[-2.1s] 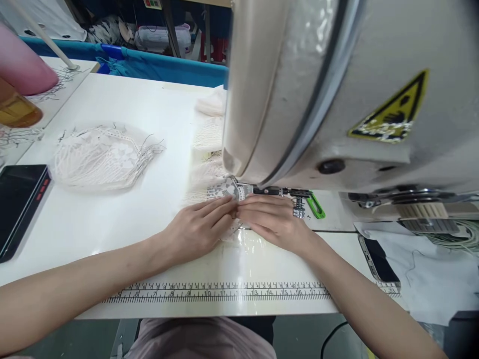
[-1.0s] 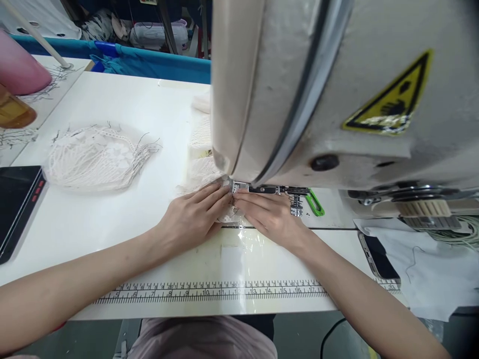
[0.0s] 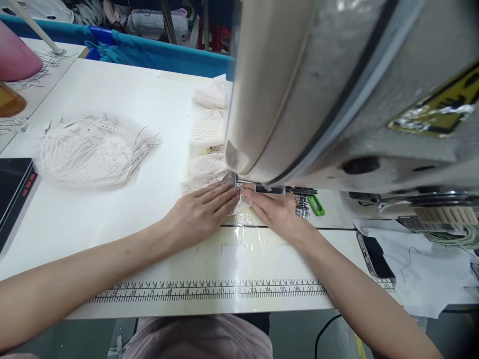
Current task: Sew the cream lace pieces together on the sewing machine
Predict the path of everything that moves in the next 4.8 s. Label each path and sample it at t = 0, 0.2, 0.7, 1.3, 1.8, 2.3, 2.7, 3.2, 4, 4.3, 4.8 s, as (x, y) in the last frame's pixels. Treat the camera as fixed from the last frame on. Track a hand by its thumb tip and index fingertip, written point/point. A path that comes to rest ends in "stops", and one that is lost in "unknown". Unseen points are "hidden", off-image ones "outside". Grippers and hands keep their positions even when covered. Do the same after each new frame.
left hand: (228, 209)/(240, 197) (225, 209)/(235, 199) (221, 202)/(230, 198) (221, 201)/(231, 194) (219, 204)/(232, 194) (218, 206)/(230, 194) (224, 208)/(232, 193) (226, 211)/(233, 194) (226, 211)/(235, 198) (221, 206)/(232, 195) (221, 204)/(233, 193)
right hand: (251, 196)/(241, 196) (250, 198)/(237, 194) (243, 205)/(234, 205) (239, 205)/(232, 195) (242, 206)/(234, 206) (244, 205)/(233, 207) (249, 203)/(235, 206) (249, 204)/(240, 200) (249, 200)/(238, 198) (247, 202)/(234, 198) (245, 203)/(233, 204)

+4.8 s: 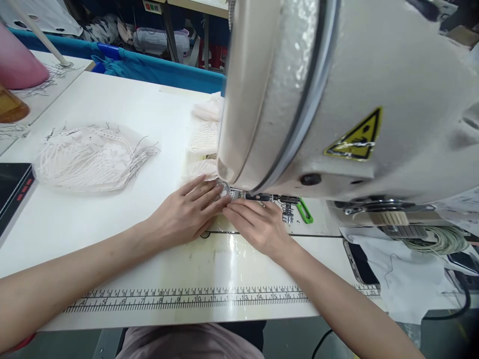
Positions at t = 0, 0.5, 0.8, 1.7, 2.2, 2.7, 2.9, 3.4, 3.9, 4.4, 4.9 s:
cream lace piece: (208, 182) (209, 181) (209, 179) (211, 177) (209, 176) (207, 173) (206, 171) (206, 173) (210, 172) stops
cream lace piece: hidden hidden hidden hidden hidden hidden hidden hidden hidden (100, 158) (217, 249)
right hand: (237, 210)/(227, 211) (241, 209)/(229, 210) (241, 208)/(230, 209) (242, 203)/(236, 198) (233, 215)/(231, 203) (230, 215)/(230, 199) (231, 212)/(231, 197) (244, 203)/(240, 199) (250, 217)/(241, 203) (249, 206)/(242, 197) (249, 206)/(239, 196)

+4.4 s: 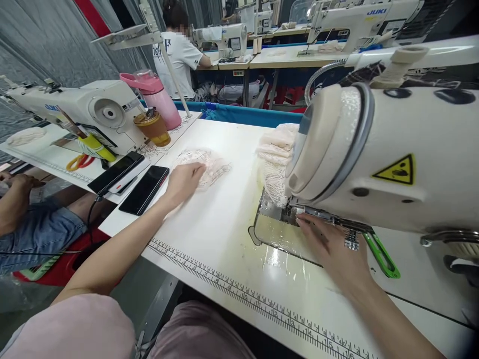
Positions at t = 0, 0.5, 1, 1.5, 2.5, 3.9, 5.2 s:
cream lace piece: (204, 169) (271, 253) (260, 232) (260, 224) (268, 226) (268, 220) (275, 218)
left hand: (204, 163)/(204, 172) (277, 261)/(283, 254) (283, 241)/(289, 221) (283, 229)/(288, 216) (274, 247)/(282, 228) (270, 228)/(289, 221) (273, 228)/(290, 218)
right hand: (305, 228)/(298, 219) (305, 228)/(295, 215) (307, 236)/(289, 235) (302, 235)/(287, 222) (304, 233)/(286, 228) (295, 233)/(279, 234) (303, 229)/(294, 230)

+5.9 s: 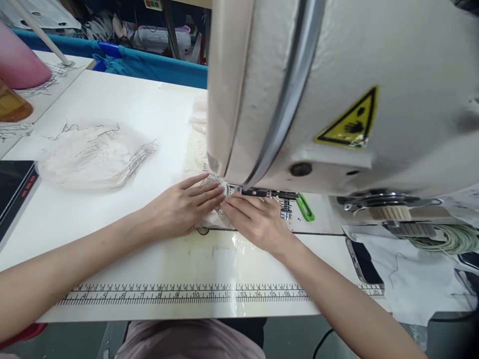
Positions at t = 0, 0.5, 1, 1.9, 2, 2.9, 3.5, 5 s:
cream lace piece: (210, 196) (206, 193) (206, 192) (211, 187) (212, 186) (208, 187) (208, 196) (208, 197)
left hand: (207, 209)/(226, 199) (208, 209)/(223, 195) (214, 211)/(223, 193) (216, 210)/(229, 195) (216, 210)/(229, 194) (205, 206)/(217, 201) (214, 219)/(207, 225) (215, 215)/(226, 195)
right hand: (237, 206)/(226, 206) (235, 207)/(226, 208) (240, 204)/(230, 205) (245, 203)/(231, 194) (246, 203)/(230, 193) (236, 205)/(228, 205) (230, 225)/(226, 225) (229, 222)/(224, 225)

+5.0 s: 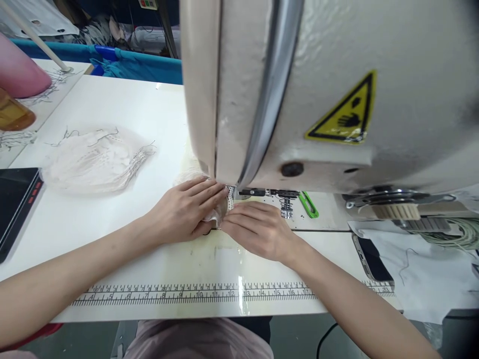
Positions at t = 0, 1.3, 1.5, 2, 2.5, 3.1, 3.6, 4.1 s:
cream lace piece: (208, 197) (203, 188) (203, 186) (202, 181) (201, 177) (203, 175) (200, 174) (198, 173)
left hand: (215, 215)/(227, 195) (215, 208)/(218, 206) (214, 204)/(218, 202) (213, 203)/(221, 195) (215, 204)/(227, 193) (216, 203)/(228, 191) (218, 204)/(228, 194) (220, 203)/(226, 189)
right hand: (230, 222)/(224, 226) (237, 213)/(227, 215) (238, 210)/(228, 214) (242, 205)/(230, 207) (239, 202)/(229, 201) (240, 197)/(234, 188) (233, 208)/(229, 197) (232, 209)/(228, 196)

